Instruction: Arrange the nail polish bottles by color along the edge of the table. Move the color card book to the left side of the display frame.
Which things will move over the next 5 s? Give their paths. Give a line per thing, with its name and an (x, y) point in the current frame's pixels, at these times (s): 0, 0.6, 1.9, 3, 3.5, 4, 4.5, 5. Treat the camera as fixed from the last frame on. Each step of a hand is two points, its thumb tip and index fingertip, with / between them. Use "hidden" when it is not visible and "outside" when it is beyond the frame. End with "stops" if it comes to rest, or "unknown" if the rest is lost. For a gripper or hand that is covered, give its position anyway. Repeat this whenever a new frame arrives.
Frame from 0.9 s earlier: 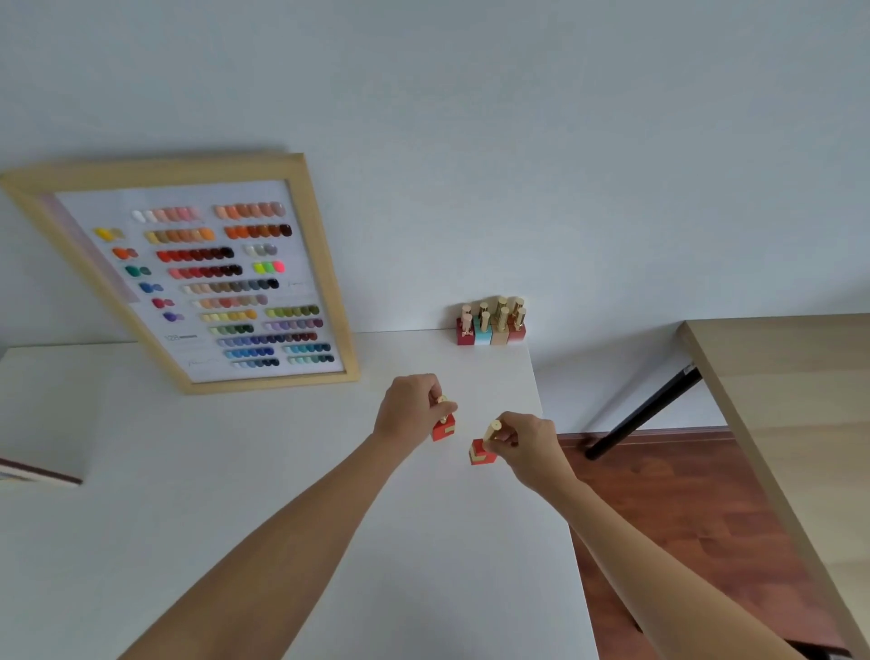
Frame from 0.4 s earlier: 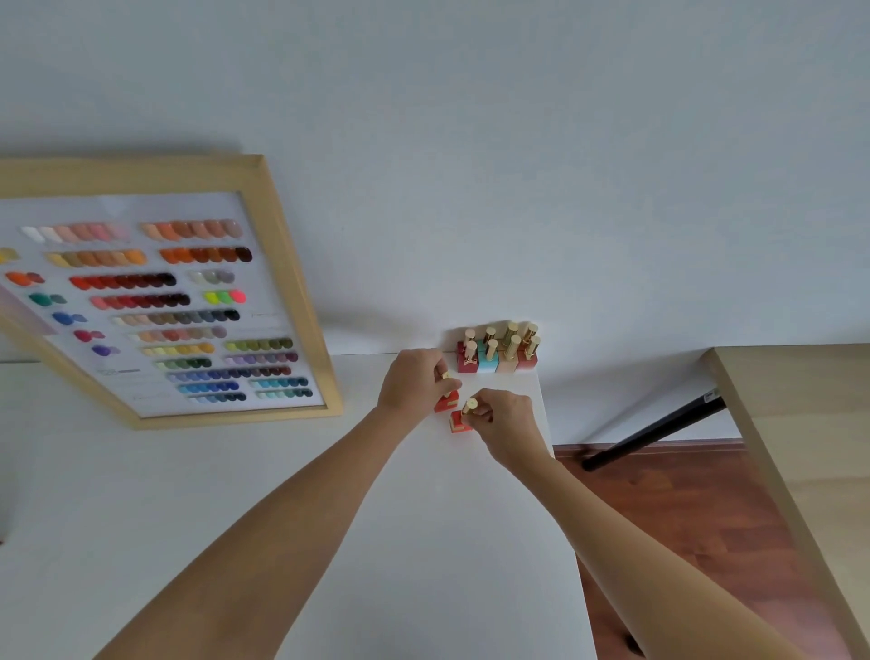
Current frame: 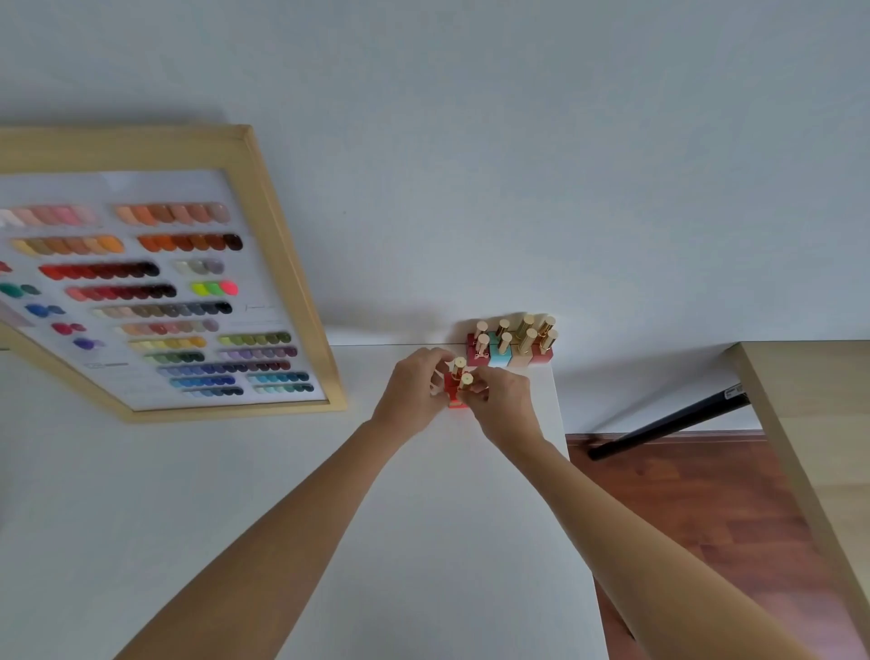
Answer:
red nail polish bottle with gold cap: (454, 377) (454, 363) (461, 338) stops
red nail polish bottle with gold cap: (461, 392) (455, 380) (461, 353) stops
left hand: (446, 394)/(453, 362) (462, 390)/(448, 366) (449, 374)/(433, 349) outside outside outside outside outside
right hand: (466, 389)/(468, 388) (542, 384)/(562, 351) (548, 387)/(573, 358) outside outside outside outside outside

